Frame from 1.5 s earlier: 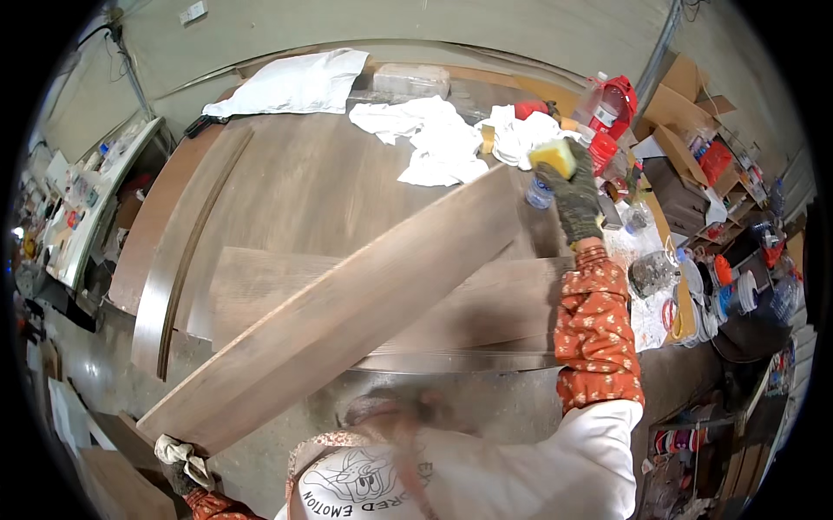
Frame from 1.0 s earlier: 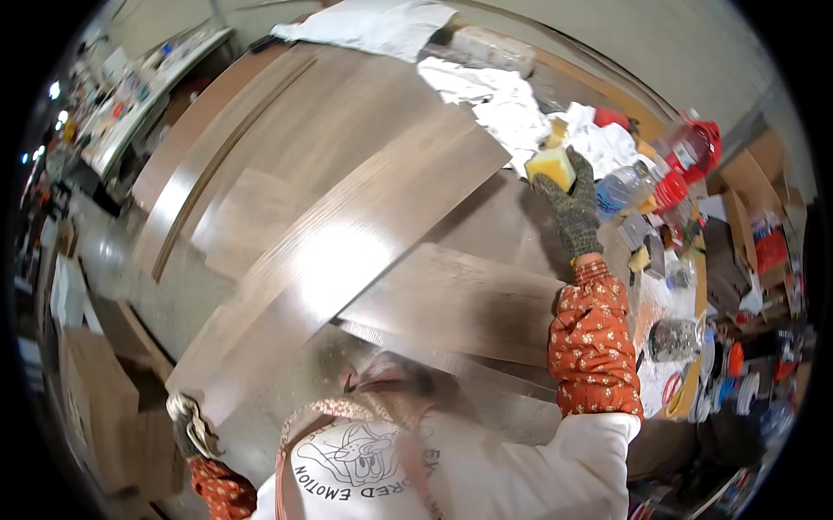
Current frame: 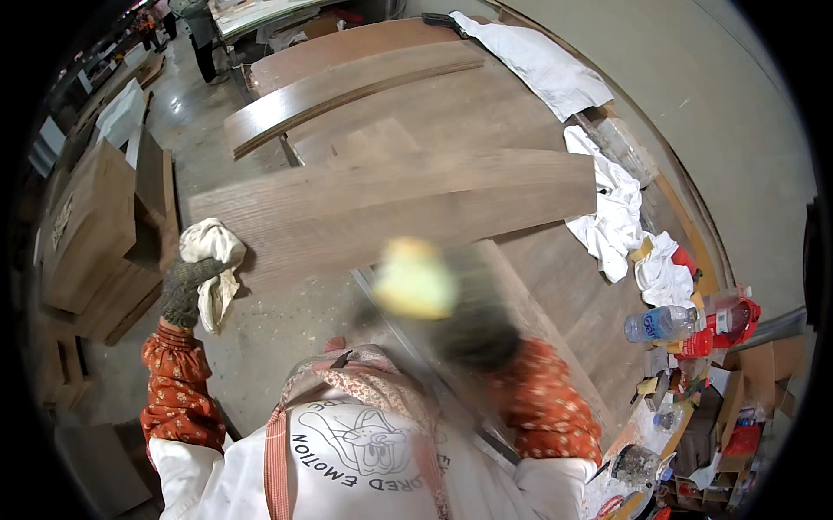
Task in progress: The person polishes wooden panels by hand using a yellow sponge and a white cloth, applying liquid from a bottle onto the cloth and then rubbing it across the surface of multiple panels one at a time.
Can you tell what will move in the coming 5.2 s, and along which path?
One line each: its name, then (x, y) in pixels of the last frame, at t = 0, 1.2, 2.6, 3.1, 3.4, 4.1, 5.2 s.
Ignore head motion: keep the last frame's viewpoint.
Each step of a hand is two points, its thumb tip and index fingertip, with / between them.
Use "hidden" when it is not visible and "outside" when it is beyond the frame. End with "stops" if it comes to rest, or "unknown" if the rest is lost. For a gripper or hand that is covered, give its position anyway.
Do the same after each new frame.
yellow sponge: (414, 278) (254, 277) (210, 199) (260, 122) (205, 159) (299, 166) (432, 158)
stained white cloth: (215, 263) (235, 283) (296, 278) hidden hidden hidden hidden
long wooden panel: (397, 208) (427, 232) (379, 229) (372, 218) (405, 212) (425, 225) (373, 231)
left hand: (214, 262)/(218, 242) (239, 227)/(253, 226) (291, 254)/(286, 234) (253, 213)/(263, 201) (245, 209)/(250, 185) (193, 217)/(195, 199) (150, 236)/(158, 219)
right hand: (408, 314)/(416, 255) (262, 285)/(253, 235) (221, 208)/(203, 187) (263, 143)/(283, 110) (213, 177)/(220, 126) (327, 186)/(332, 122) (414, 182)/(439, 125)

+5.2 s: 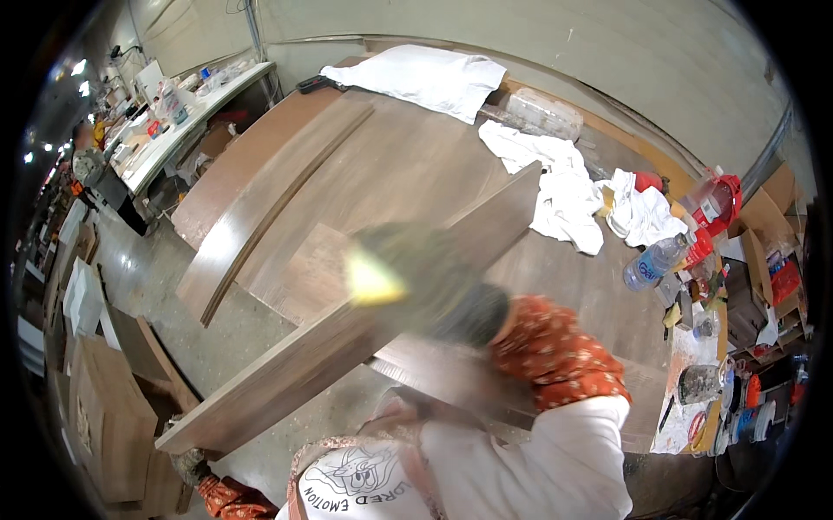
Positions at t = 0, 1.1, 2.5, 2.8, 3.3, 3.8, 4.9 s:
yellow sponge: (372, 279) (565, 204) (567, 253) stops
stained white cloth: hidden hidden (248, 283) (382, 235) (208, 373) (522, 168) (452, 207)
long wooden panel: (358, 328) (357, 306) (264, 356) (268, 352) (335, 326) (369, 338) (339, 329)
left hand: (176, 433)/(172, 410) (208, 441)/(230, 429) (160, 413)/(141, 386) (228, 401)/(225, 375) (197, 413)/(198, 393) (179, 427)/(177, 413) (197, 422)/(191, 400)
right hand: (369, 305)/(360, 239) (551, 213)/(570, 183) (247, 268)/(228, 229) (373, 232)/(385, 212) (194, 402)/(179, 379) (513, 171)/(510, 158) (450, 213)/(443, 210)

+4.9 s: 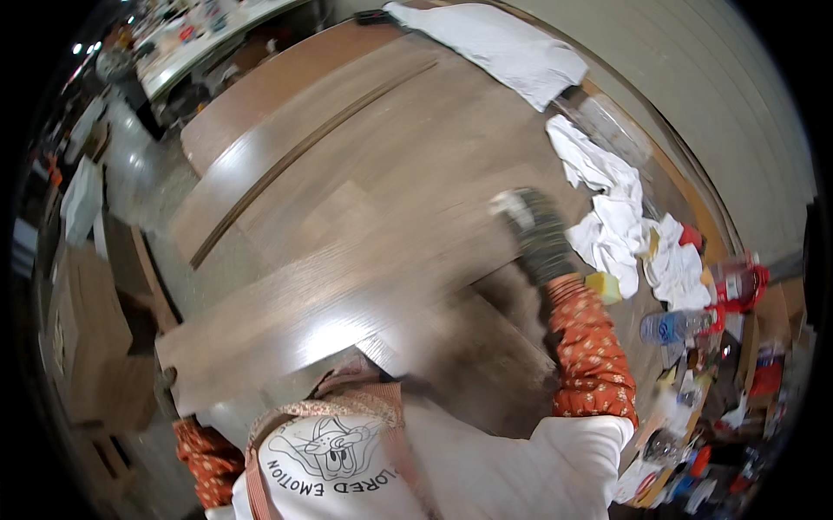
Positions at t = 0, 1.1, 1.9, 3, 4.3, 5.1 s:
yellow sponge: (603, 287) (603, 287) (603, 287) (603, 287) (603, 287) (562, 255)
stained white cloth: (509, 205) (203, 454) (260, 253) (398, 239) (526, 371) hidden
long wooden panel: (345, 302) (278, 303) (243, 178) (273, 132) stops
left hand: (172, 372)/(168, 342) (174, 331)/(175, 300) (142, 296)/(139, 264) (245, 207)/(246, 182) (516, 387)/(549, 353) (355, 334)/(370, 308)
right hand: (505, 212)/(497, 205) (205, 435)/(198, 430) (249, 213)/(249, 242) (401, 228)/(421, 190) (554, 389)/(581, 350) (555, 278)/(574, 230)

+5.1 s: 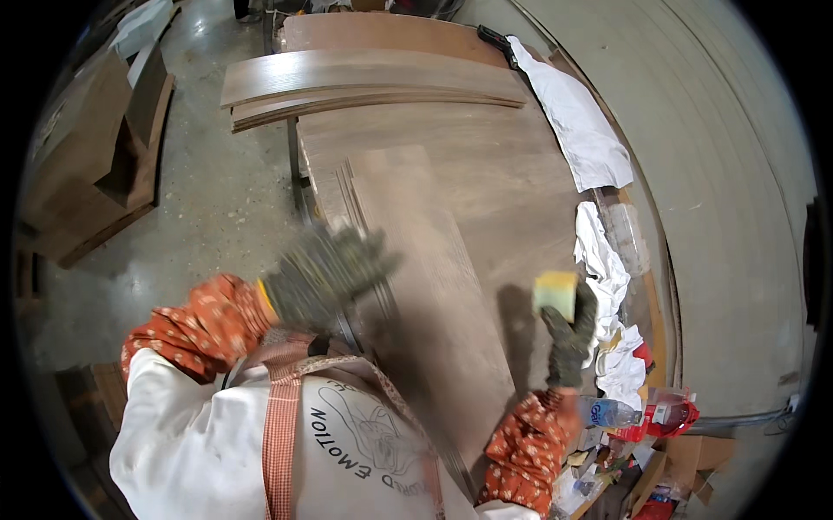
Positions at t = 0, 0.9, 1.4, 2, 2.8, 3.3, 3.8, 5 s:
yellow sponge: (556, 294) (464, 177) (360, 194) (356, 216) (426, 346) (449, 415) (493, 517) (518, 509)
stained white cloth: hidden hidden (470, 192) (445, 213) (463, 282) (475, 332) hidden (512, 446)
left hand: (355, 268)/(386, 251) (366, 327)/(407, 304) (462, 191)/(484, 195) (442, 219)/(462, 222) (425, 188)/(446, 199) (504, 338)/(525, 349) (507, 415)/(522, 424) (486, 471)/(507, 468)
right hand: (544, 308)/(573, 279) (459, 182)/(484, 164) (357, 211)/(379, 164) (346, 249)/(379, 210) (406, 365)/(447, 364) (434, 439)/(477, 442) outside (507, 514)/(531, 517)

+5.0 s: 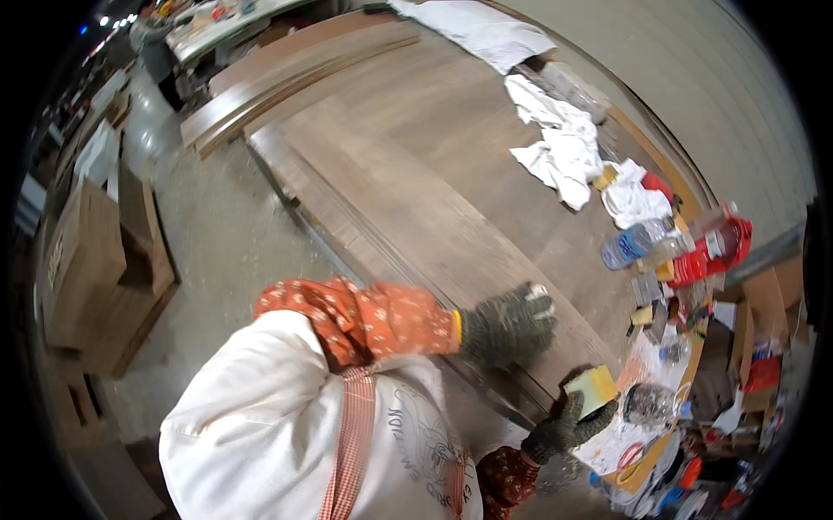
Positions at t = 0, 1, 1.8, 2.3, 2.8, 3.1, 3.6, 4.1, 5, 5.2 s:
yellow sponge: (591, 389) (635, 373) (277, 131) (543, 306) hidden hidden hidden hidden (204, 111) (211, 112)
stained white cloth: (539, 302) hidden (250, 200) (378, 153) (308, 142) (358, 128) (237, 142) (210, 202) (227, 171) (216, 182)
long wooden panel: (436, 240) (436, 240) (436, 240) (436, 240) (436, 240) (436, 240) (394, 197) (381, 204) (424, 187) (411, 201)
left hand: (526, 343)/(547, 330) (339, 176)/(352, 155) (251, 199)/(246, 182) (368, 201)/(378, 161) (313, 118)/(316, 105) (360, 126)/(358, 99) (236, 136)/(234, 131) (216, 206)/(221, 166) (242, 175)/(249, 158) (234, 189)/(233, 170)
right hand: (579, 396)/(612, 395) (627, 376)/(642, 374) (285, 141)/(276, 113) (520, 319)/(574, 292) (521, 201)/(544, 184) (481, 117)/(498, 98) (463, 88)/(477, 71) (469, 83)/(484, 67) (209, 134)/(213, 82) (214, 139)/(220, 82)

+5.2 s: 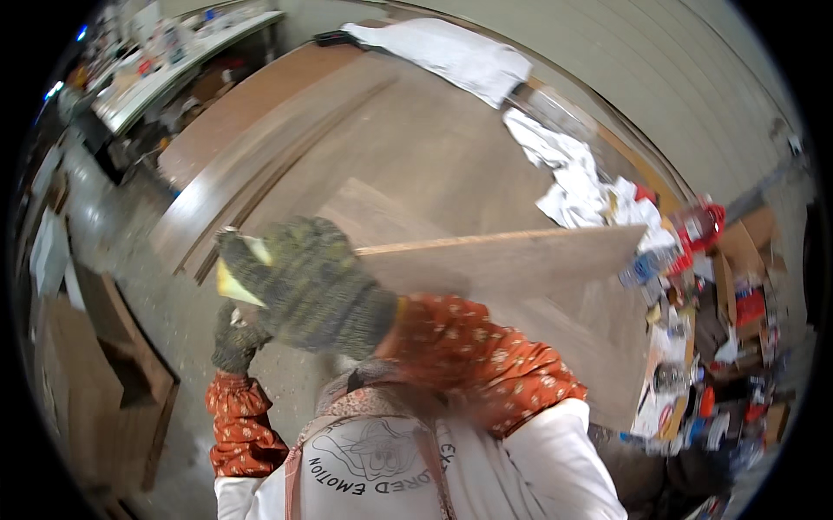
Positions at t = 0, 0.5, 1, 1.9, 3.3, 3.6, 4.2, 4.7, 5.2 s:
yellow sponge: (241, 273) (591, 213) (607, 170) hidden hidden hidden hidden hidden hidden
stained white cloth: (237, 316) (208, 336) (175, 412) (236, 404) (237, 283) (263, 322) (239, 377) (198, 359) (211, 352)
long wooden panel: (449, 276) (434, 280) (407, 273) (401, 266) (383, 287) (397, 275) (412, 265) (381, 269) (354, 301)
left hand: (264, 320)/(250, 295) (228, 342)/(216, 325) (184, 402)/(171, 389) (214, 395)/(218, 385) (319, 374)/(299, 341) (306, 373)/(287, 337) (317, 360)/(296, 344) (312, 362)/(306, 358) (326, 369)/(313, 342)
right hand: (260, 307)/(239, 227) (582, 227)/(601, 200) (603, 176)/(619, 161) (592, 227)/(601, 184) (237, 288)/(232, 270) (269, 329)/(239, 300) (250, 392)/(233, 383) (201, 368)/(186, 356) (210, 352)/(189, 341)

